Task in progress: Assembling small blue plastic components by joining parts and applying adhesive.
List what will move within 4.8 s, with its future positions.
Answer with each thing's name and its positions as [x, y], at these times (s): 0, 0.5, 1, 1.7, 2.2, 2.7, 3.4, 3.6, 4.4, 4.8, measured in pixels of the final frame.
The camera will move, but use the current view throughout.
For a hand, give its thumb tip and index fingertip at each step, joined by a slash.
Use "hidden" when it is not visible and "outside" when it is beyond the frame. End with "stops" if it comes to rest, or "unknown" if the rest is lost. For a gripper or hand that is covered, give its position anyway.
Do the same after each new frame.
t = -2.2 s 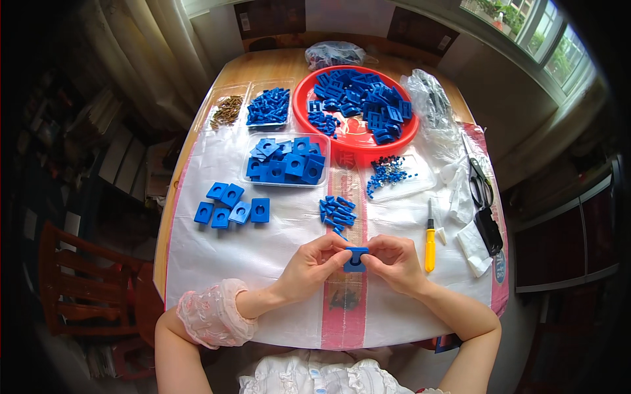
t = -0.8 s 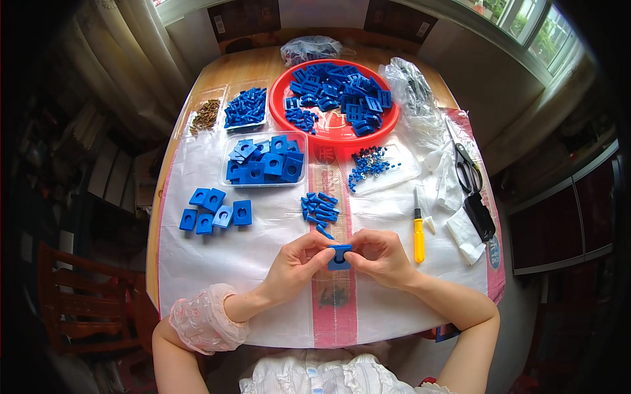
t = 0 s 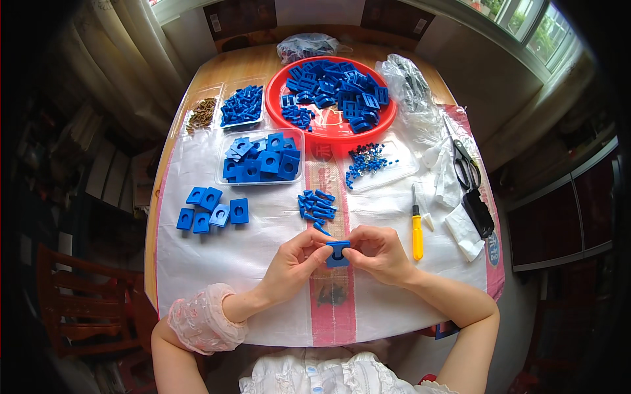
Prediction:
left hand: [329, 250]/[335, 245] [333, 262]/[334, 243] [333, 263]/[335, 244] [332, 262]/[333, 243] [334, 261]/[335, 244] [334, 265]/[336, 245] stops

